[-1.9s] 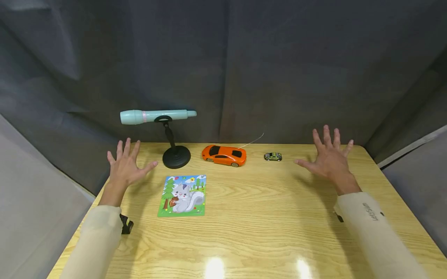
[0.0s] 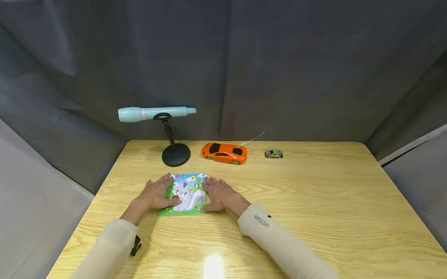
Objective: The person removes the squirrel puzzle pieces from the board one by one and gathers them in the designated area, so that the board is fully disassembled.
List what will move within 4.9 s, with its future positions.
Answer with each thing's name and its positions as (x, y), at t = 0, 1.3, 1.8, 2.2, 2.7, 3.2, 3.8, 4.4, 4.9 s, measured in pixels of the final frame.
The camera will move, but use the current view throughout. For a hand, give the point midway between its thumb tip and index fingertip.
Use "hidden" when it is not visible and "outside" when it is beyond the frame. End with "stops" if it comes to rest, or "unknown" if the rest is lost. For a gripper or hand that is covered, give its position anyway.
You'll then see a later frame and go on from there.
squirrel puzzle board: (184, 194) (233, 195) (244, 194) stops
puzzle piece with sun and trees: (199, 180) (199, 180) (199, 180) (199, 180) (199, 180) (199, 180) (257, 181) stops
left hand: (185, 187) (229, 190) (239, 190) (240, 189) (257, 201) (257, 202) unknown
right hand: (209, 195) (257, 197) (268, 197) (269, 197) (268, 197) (267, 181) stops

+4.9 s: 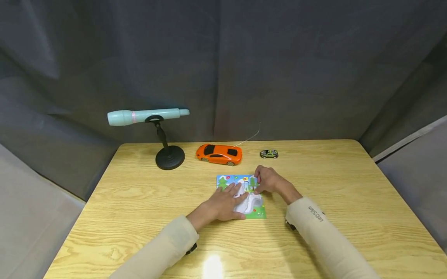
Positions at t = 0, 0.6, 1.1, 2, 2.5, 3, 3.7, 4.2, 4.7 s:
puzzle piece with sun and trees: (251, 182) (250, 183) (261, 176) (309, 180) stops
right hand: (260, 183) (260, 176) (271, 170) (317, 175) (317, 173) (295, 170) (252, 177) stops

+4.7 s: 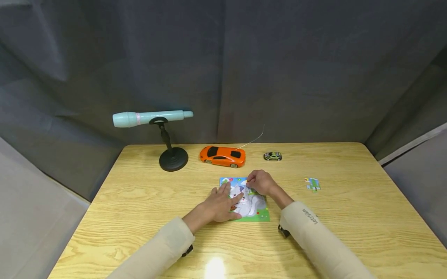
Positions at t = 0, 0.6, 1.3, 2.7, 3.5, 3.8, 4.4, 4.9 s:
puzzle piece with sky and ears: (241, 183) (242, 182) (274, 178) (293, 183) stops
right hand: (253, 181) (255, 177) (285, 173) (298, 172) (257, 174) (247, 178) (240, 181) (240, 180)

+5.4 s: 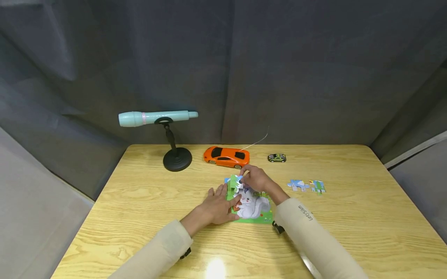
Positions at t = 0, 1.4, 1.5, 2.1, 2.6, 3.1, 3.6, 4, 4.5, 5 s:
puzzle piece with green treetop: (235, 183) (281, 185) (281, 185) (282, 185) stops
right hand: (247, 177) (290, 179) (290, 180) (290, 177) (277, 183) (266, 193) (266, 198) (266, 198) (266, 191) (266, 190)

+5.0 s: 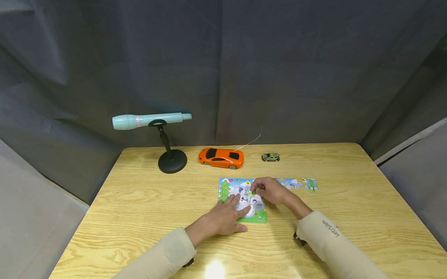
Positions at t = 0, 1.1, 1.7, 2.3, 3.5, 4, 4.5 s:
puzzle piece with squirrel tail: (256, 200) (308, 194) (317, 200) stops
right hand: (260, 188) (313, 185) (322, 192) (318, 190) (251, 189) stops

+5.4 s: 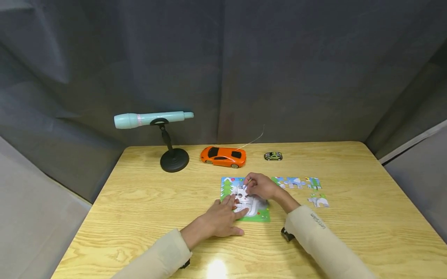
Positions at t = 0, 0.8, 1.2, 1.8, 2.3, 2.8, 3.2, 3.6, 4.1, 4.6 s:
puzzle piece with squirrel face: (244, 196) (282, 194) (295, 199) (300, 200) stops
right hand: (252, 186) (288, 182) (299, 186) (303, 190) (292, 182) (262, 184) (247, 190) (244, 192) stops

